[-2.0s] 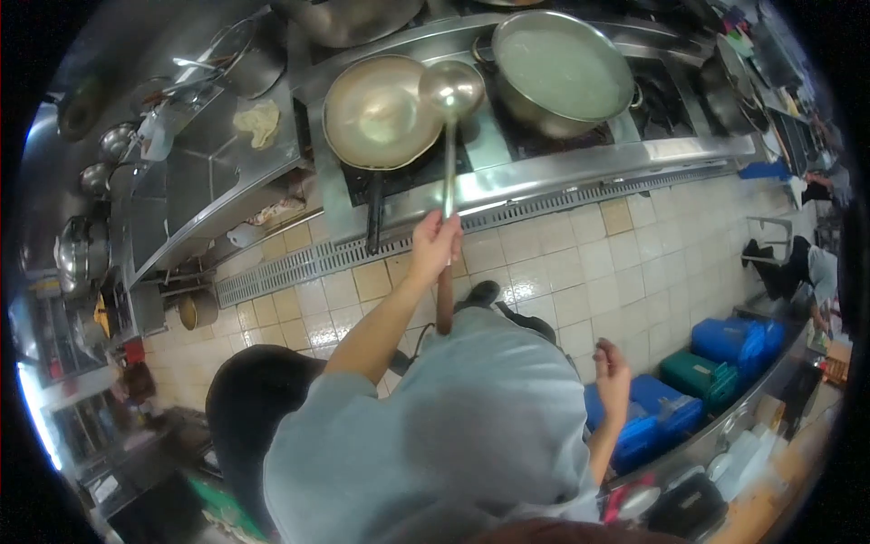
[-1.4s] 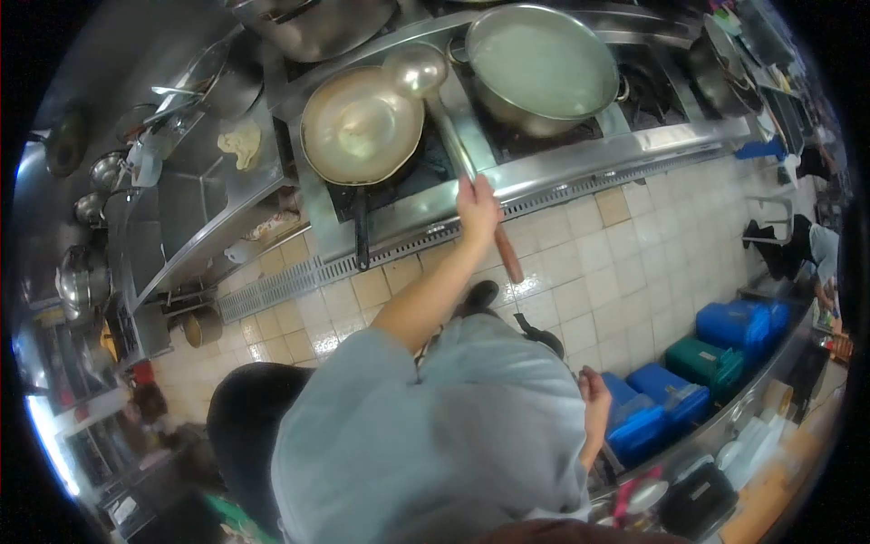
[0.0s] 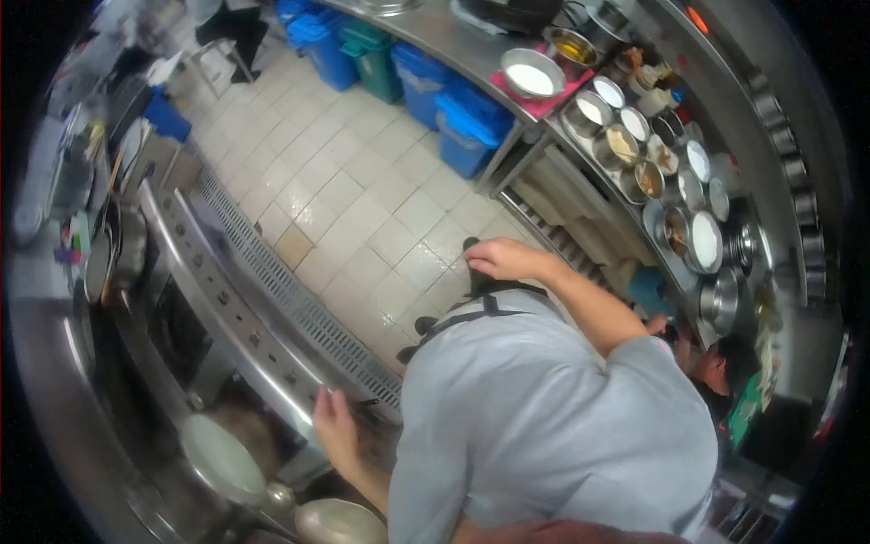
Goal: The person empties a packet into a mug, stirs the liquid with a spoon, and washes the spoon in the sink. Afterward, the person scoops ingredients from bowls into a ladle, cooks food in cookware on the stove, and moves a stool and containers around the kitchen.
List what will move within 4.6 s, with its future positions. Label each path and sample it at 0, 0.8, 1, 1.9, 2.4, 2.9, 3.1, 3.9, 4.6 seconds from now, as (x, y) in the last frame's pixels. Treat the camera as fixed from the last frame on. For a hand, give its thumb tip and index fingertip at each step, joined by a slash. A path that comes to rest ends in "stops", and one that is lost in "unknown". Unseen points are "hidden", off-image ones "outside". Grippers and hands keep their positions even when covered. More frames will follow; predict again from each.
dark brown jar: (620, 65) (620, 65) (618, 62) (613, 52) (578, 0) outside outside outside outside
small brown jar lid: hidden (627, 54) (624, 56) (617, 48) outside outside outside outside outside
left hand: (338, 394)/(324, 388) (375, 284)/(361, 286) (344, 278)/(333, 279) (412, 47)/(396, 46) outside outside outside outside outside
right hand: (476, 263)/(468, 256) (620, 71)/(631, 66) (618, 65)/(636, 62) (610, 55)/(623, 45) (584, 7)/outside outside outside outside (440, 18)/(456, 6)

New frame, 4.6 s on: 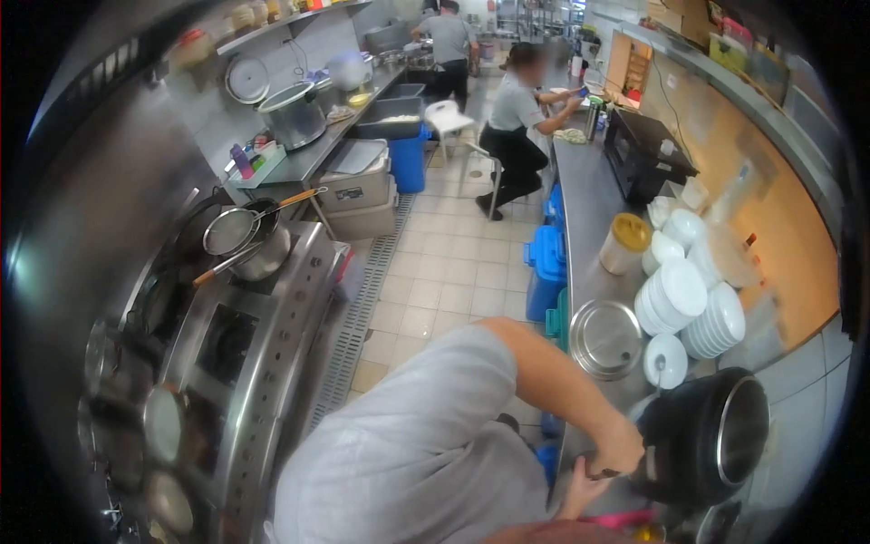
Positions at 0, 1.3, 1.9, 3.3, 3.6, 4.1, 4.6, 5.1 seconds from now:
dark brown jar: (598, 469) (610, 489) (615, 493) (606, 472) stops
small brown jar lid: (608, 471) (620, 488) (631, 490) (602, 426) stops
plastic container with yellow lid: (624, 243) (624, 243) (624, 243) (624, 243) (624, 243) (627, 243) (651, 163) (732, 49)
left hand: (593, 468)/(607, 459) (608, 498)/(614, 484) (623, 490)/(643, 484) (577, 231)/(582, 214) (600, 235)/(610, 210) (615, 242)/(623, 225) (632, 157)/(631, 141) (725, 17)/outside
right hand: (580, 461)/(610, 456) (589, 477)/(617, 478) (597, 476)/(620, 483) (546, 355)/(548, 354) (561, 353)/(560, 354) (615, 316)/(613, 316) (627, 302)/(627, 303) (622, 290)/(622, 290)

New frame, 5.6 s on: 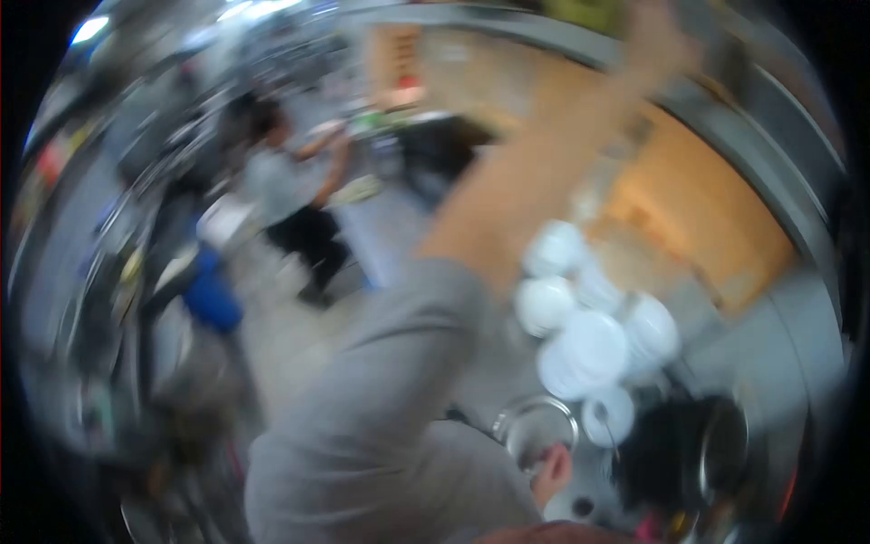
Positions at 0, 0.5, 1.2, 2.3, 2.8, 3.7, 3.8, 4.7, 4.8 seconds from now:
flat translucent white bin lid: (165, 345) (165, 345) (165, 345) (165, 345) (161, 338) (163, 335) (161, 328) (159, 304) (159, 304)
left hand: (699, 52)/outside (340, 341)/(316, 311) (218, 414)/(216, 417) (186, 351)/(187, 359) (141, 320)/(140, 327) (164, 307)/(167, 317) (160, 298)/(161, 308) (149, 229)/(144, 225) (150, 231)/(145, 228)
right hand: (556, 452)/(554, 445) (508, 382)/(506, 376) (267, 345)/(269, 340) (198, 260)/(200, 261) (181, 256)/(185, 256) (194, 222)/(198, 225) (194, 223)/(197, 225) (218, 212)/(223, 216) (219, 209)/(223, 213)

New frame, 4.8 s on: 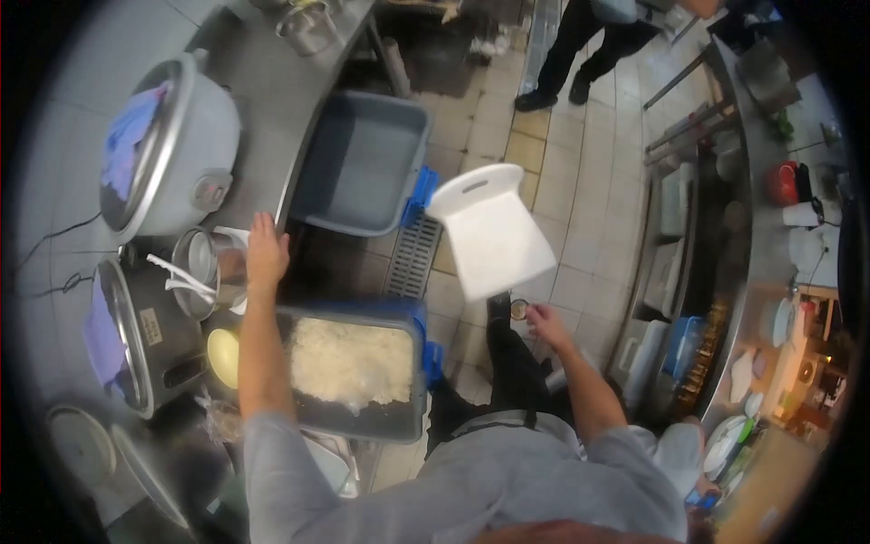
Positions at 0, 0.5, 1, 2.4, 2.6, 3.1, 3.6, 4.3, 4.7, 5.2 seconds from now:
white plastic stool with low back: (493, 233) (492, 230) (497, 211) (483, 240) (484, 241) (487, 241) (487, 239) (486, 240) (491, 237) (496, 208)
left hand: (287, 239)/(268, 214) (287, 216)/(272, 194) unknown
right hand: (527, 310)/(526, 312) (498, 284)/(498, 292) (507, 258)/(507, 268) (491, 282)/(492, 287) (493, 283)/(494, 289) (503, 281)/(505, 286) (507, 279)/(512, 282) (474, 286)/(478, 290) (483, 283)/(486, 287) (510, 251)/(513, 254)

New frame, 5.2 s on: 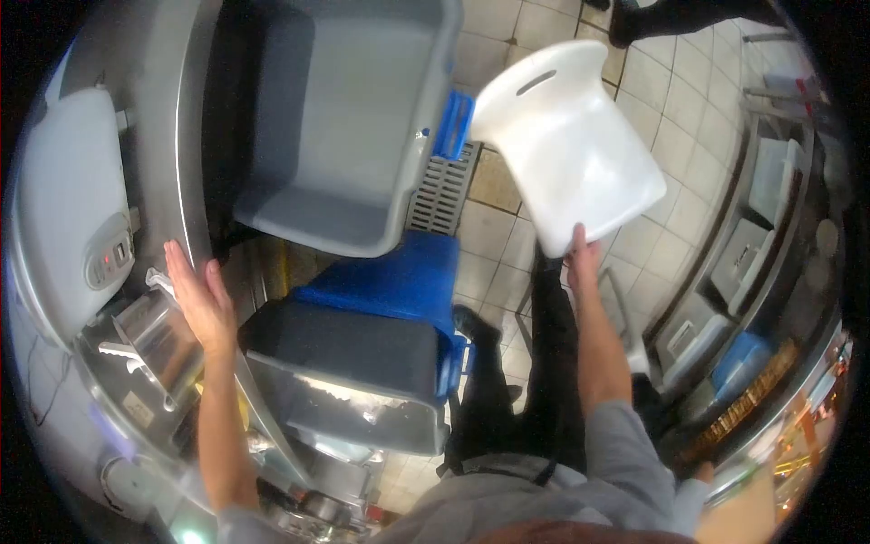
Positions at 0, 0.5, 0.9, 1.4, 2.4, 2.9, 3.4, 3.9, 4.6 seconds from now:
white plastic stool with low back: (568, 147) (593, 119) (576, 50) (571, 25) outside stops
left hand: (207, 262)/(173, 241) (206, 261)/(171, 238) (204, 265)/(169, 238) (205, 266)/(170, 239) (206, 271)/(170, 242) (198, 285)/(164, 261) (181, 323)/(183, 305) unknown
right hand: (583, 226)/(585, 223) (625, 187)/(629, 185) (626, 98)/(637, 99) (596, 86)/(638, 89) (469, 33)/(460, 37) (614, 245)/(603, 240) (678, 260)/(664, 241) (692, 91)/(674, 97) (661, 211)/(652, 216)

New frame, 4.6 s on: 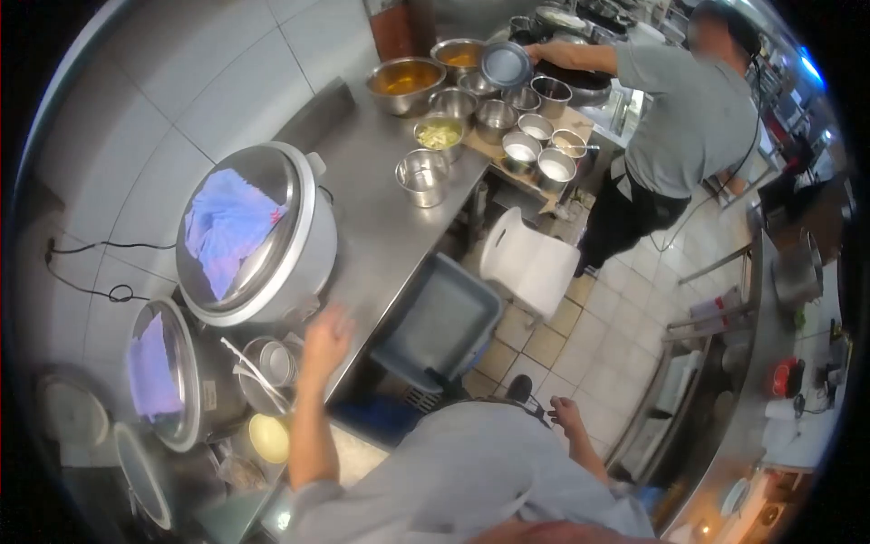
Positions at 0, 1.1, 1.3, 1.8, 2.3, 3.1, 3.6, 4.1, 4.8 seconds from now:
left hand: (351, 324)/(342, 307) (374, 395)/(350, 386) (388, 397)/(373, 394) (423, 436)/(405, 433) (372, 311)/(353, 297) outside unknown
right hand: (553, 396)/(552, 400) (546, 356)/(549, 355) (553, 356)/(552, 360) (584, 390)/(581, 394) (591, 381)/(589, 387) (622, 283)/(616, 284) (594, 265)/(591, 268) (587, 238)/(587, 240) (601, 248)/(598, 259)

